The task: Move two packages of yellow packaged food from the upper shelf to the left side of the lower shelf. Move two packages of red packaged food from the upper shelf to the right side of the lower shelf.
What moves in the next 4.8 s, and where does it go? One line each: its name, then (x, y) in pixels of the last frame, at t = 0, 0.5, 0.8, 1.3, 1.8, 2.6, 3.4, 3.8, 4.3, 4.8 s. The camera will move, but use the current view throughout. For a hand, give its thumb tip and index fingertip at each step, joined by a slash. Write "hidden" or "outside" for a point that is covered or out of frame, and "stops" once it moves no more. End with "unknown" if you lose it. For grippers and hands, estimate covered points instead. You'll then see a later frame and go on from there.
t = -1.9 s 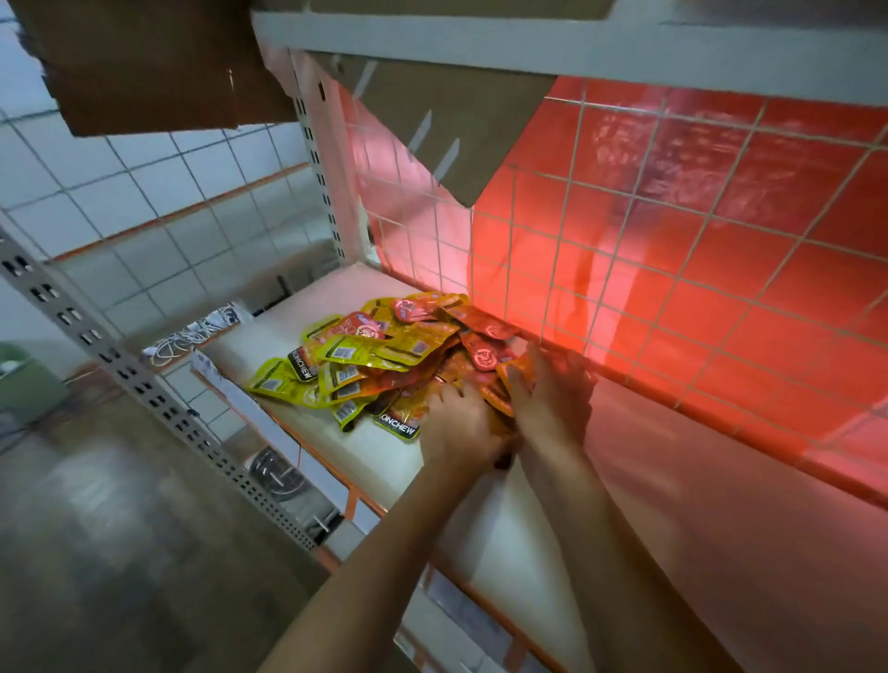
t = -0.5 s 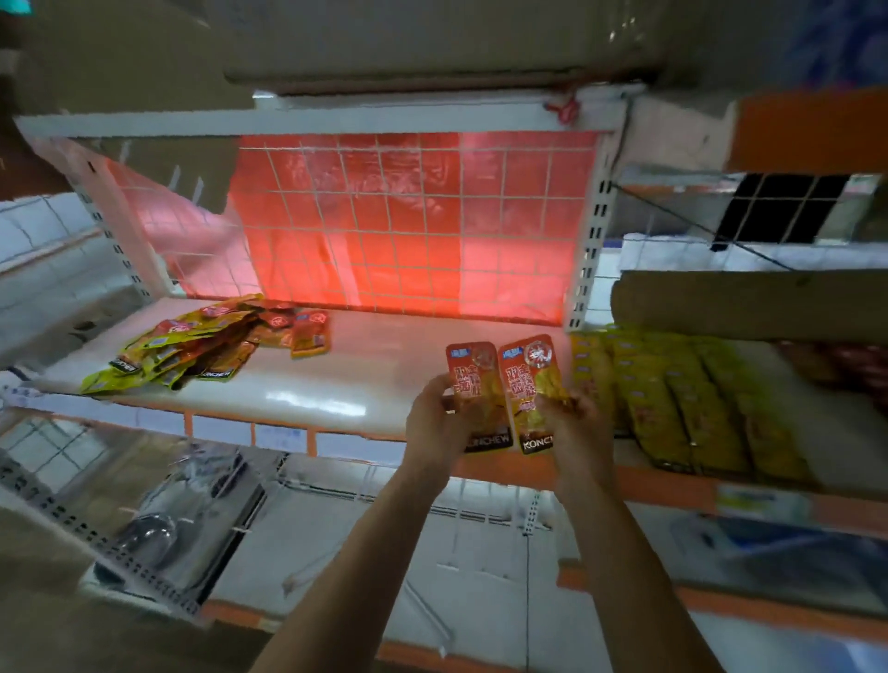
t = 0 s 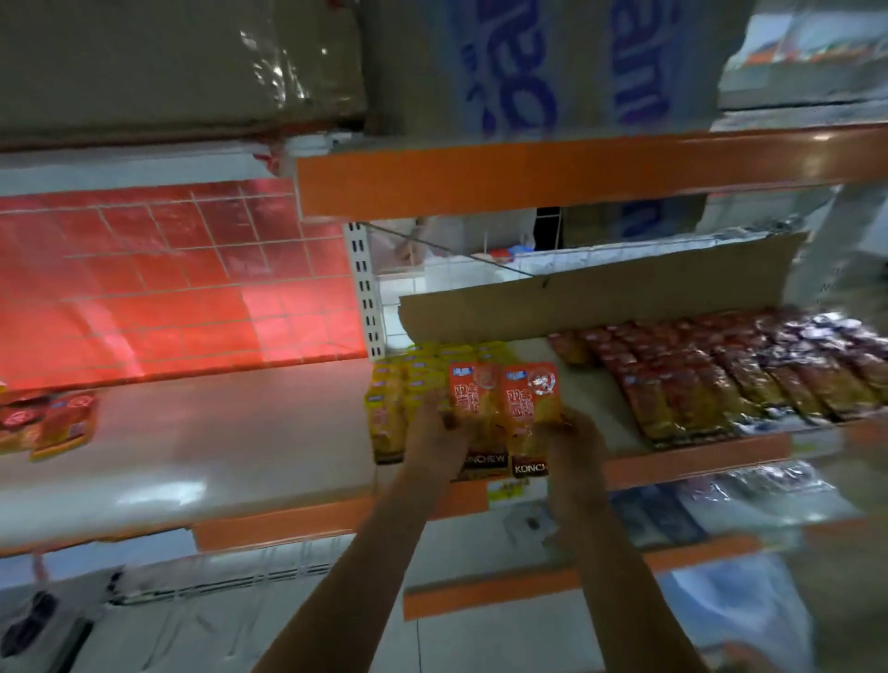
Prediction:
red snack packet: (477, 416) (581, 372) (585, 358) (585, 356) hidden hidden hidden hidden hidden hidden
red snack packet: (530, 419) (650, 372) (646, 363) (636, 353) (587, 354) (592, 367) stops
left hand: (475, 423)/(473, 399) (580, 374)/(556, 345) (588, 357)/(568, 342) (582, 351)/(565, 338) (575, 348)/(553, 325) (585, 362)/(567, 347) (355, 397)/(334, 368) (142, 464)/(98, 439) outside (25, 436)/(33, 424)
right hand: (532, 426)/(527, 424) (657, 385)/(656, 372) (657, 371)/(655, 353) (644, 361)/(639, 350) (632, 346)/(633, 327) (629, 351)/(624, 334) (377, 407)/(378, 382) (179, 474)/(190, 433) (54, 450)/(71, 425) (49, 420)/(69, 399)

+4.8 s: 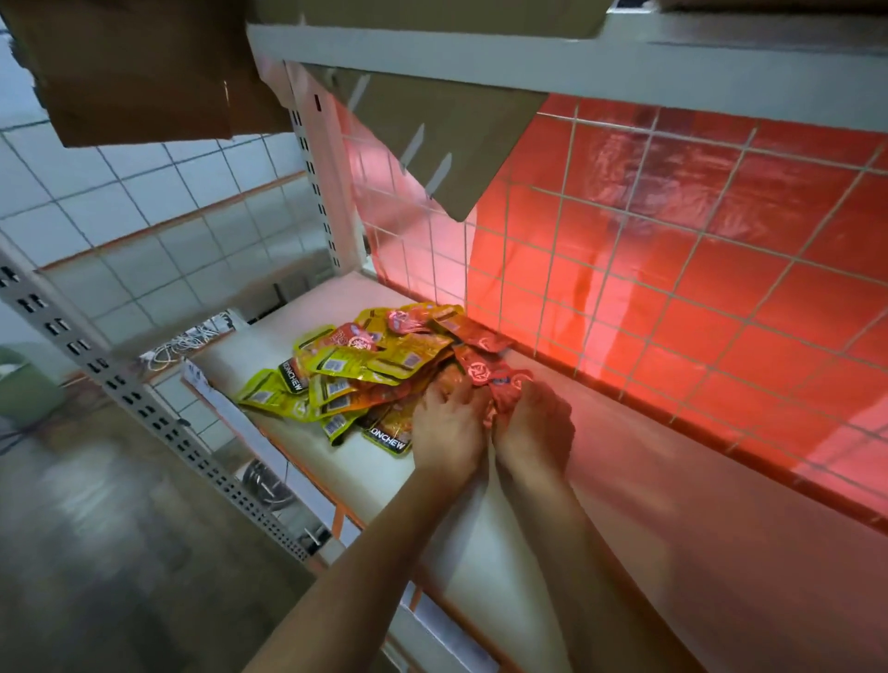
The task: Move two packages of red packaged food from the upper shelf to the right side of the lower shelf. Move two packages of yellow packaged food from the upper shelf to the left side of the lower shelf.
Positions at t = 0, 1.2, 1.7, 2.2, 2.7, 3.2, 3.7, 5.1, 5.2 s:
red snack packet: (508, 389) outside outside hidden hidden outside hidden hidden hidden
left hand: (482, 408)/(486, 389) outside/(703, 586) outside outside outside outside unknown
right hand: (506, 400)/(524, 376) outside outside unknown

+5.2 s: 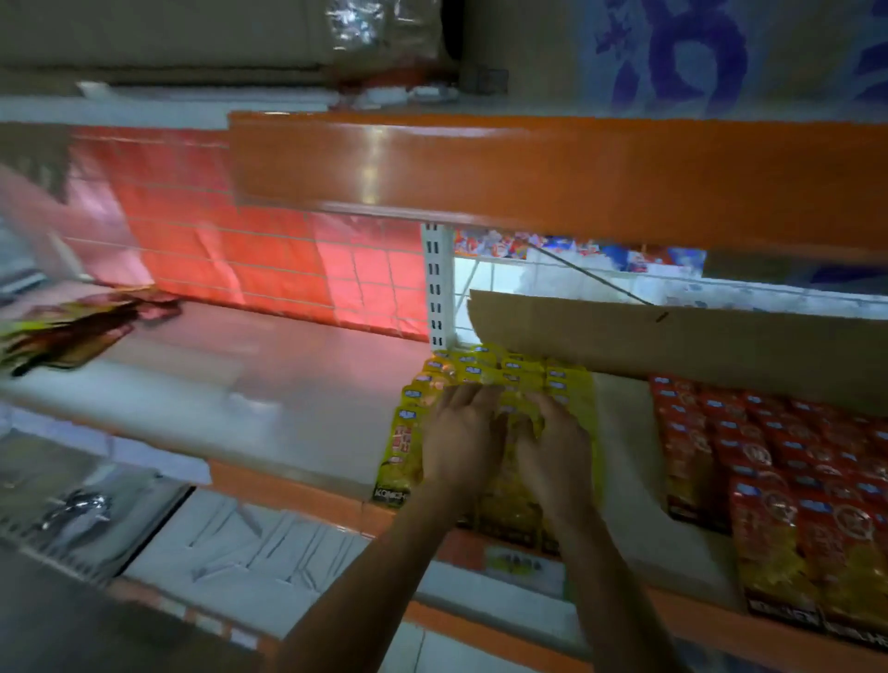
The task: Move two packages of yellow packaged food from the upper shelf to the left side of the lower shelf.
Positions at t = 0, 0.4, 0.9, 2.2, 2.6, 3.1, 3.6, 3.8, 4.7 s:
yellow snack packet: hidden hidden hidden (16, 303) (123, 317) (265, 332) (338, 360) (349, 369) (398, 347)
yellow snack packet: hidden hidden hidden (37, 290) (87, 318) (258, 334) (374, 324) (386, 336) (407, 350)
left hand: (500, 415)/(497, 386) (244, 389)/(235, 361) (102, 359)/(85, 334) (37, 309)/(34, 307) (135, 309)/(143, 306) (270, 339)/(272, 325) (335, 373)/(359, 341) (346, 371)/(353, 357) (409, 360)/(397, 360)
right hand: (525, 414)/(527, 393) (265, 398)/(279, 373) (133, 365)/(149, 347) (89, 301)/(106, 310) (136, 332)/(159, 334) (304, 356)/(305, 348) (413, 342)/(417, 338) (435, 337)/(427, 349) (445, 353)/(441, 354)

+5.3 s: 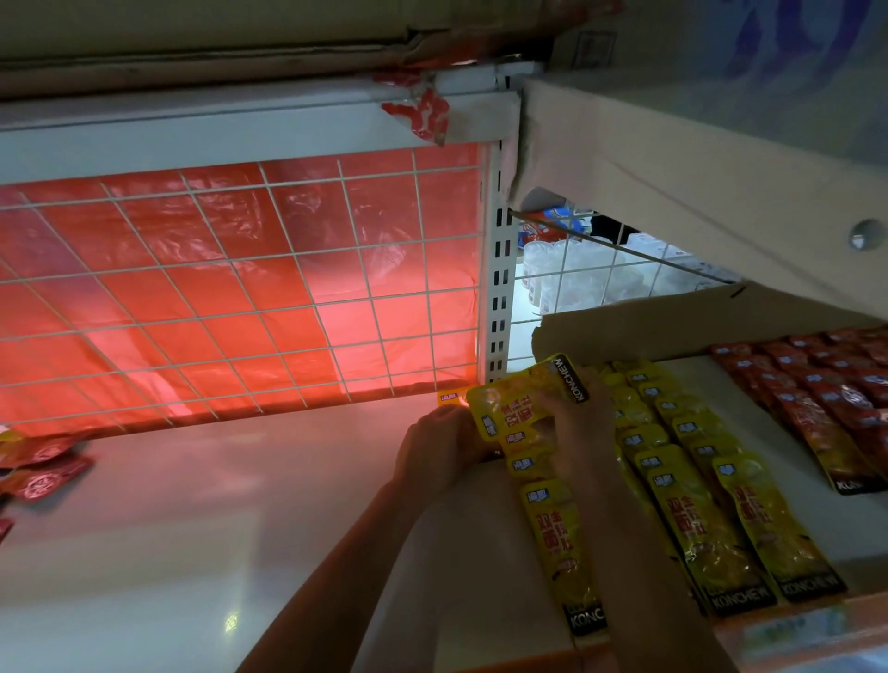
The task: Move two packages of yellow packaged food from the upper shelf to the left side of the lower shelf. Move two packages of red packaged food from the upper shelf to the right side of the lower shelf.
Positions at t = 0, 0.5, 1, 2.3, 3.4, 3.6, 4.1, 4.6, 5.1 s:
yellow snack packet: (459, 408) (475, 439) hidden hidden hidden hidden hidden hidden hidden
yellow snack packet: (524, 398) (479, 376) (474, 438) (466, 430) stops
red snack packet: hidden hidden hidden hidden (60, 450) (162, 452) (581, 574) (811, 522) (861, 485)
red snack packet: hidden hidden hidden hidden (65, 454) (163, 457) (639, 523) outside outside
left hand: (502, 439)/(481, 420) (471, 387)/(464, 377) (466, 419)/(457, 421) (114, 476)/(101, 449) (83, 482)/(67, 408) (186, 474)/(167, 402) (575, 579)/(549, 525) (776, 501)/(741, 486) (844, 474)/(840, 449)
right hand: (536, 389)/(550, 369) (504, 388)/(501, 395) (529, 401)/(531, 392) (139, 462)/(149, 436) (131, 461)/(135, 436) (218, 472)/(228, 445) (588, 537)/(641, 507) outside outside

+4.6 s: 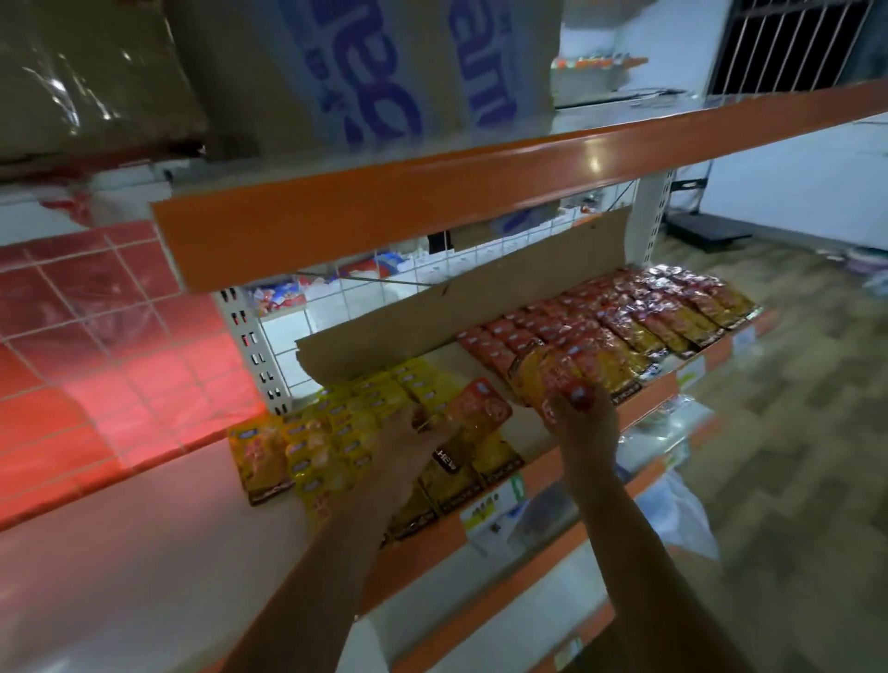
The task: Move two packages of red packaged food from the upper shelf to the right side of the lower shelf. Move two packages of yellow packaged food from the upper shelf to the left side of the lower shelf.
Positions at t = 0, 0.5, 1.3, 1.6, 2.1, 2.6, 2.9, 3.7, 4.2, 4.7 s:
red snack packet: (468, 423) (524, 395) (559, 391) hidden hidden hidden hidden hidden hidden hidden
red snack packet: (555, 377) (578, 345) (540, 358) (543, 401) (551, 404) stops
left hand: (458, 420)/(439, 418) (521, 392)/(518, 377) (536, 359)/(520, 336) (535, 390)/(503, 374) (541, 391)/(512, 382) (410, 438)/(391, 414) (217, 564)/(180, 533) outside outside outside
right hand: (550, 397)/(560, 391) (598, 322)/(608, 324) (537, 330)/(526, 319) (551, 331)/(539, 326) (539, 342)/(527, 338) (421, 414)/(407, 409) (232, 551)/(213, 534) outside outside outside

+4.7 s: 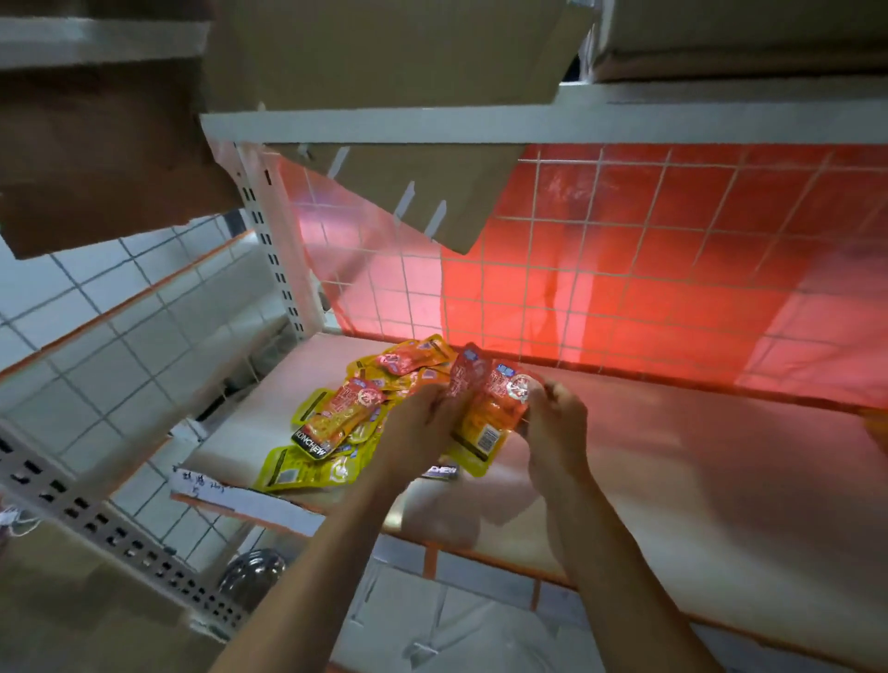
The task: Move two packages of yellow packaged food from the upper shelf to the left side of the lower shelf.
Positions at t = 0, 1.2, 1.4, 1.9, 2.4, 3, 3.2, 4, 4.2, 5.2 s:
red snack packet: (462, 384) outside outside outside outside outside outside hidden hidden hidden
red snack packet: (493, 416) outside outside outside outside outside outside outside outside outside
left hand: (458, 397)/(454, 418) outside outside outside outside outside outside outside outside outside
right hand: (526, 389)/(514, 387) outside outside outside outside outside outside outside outside outside

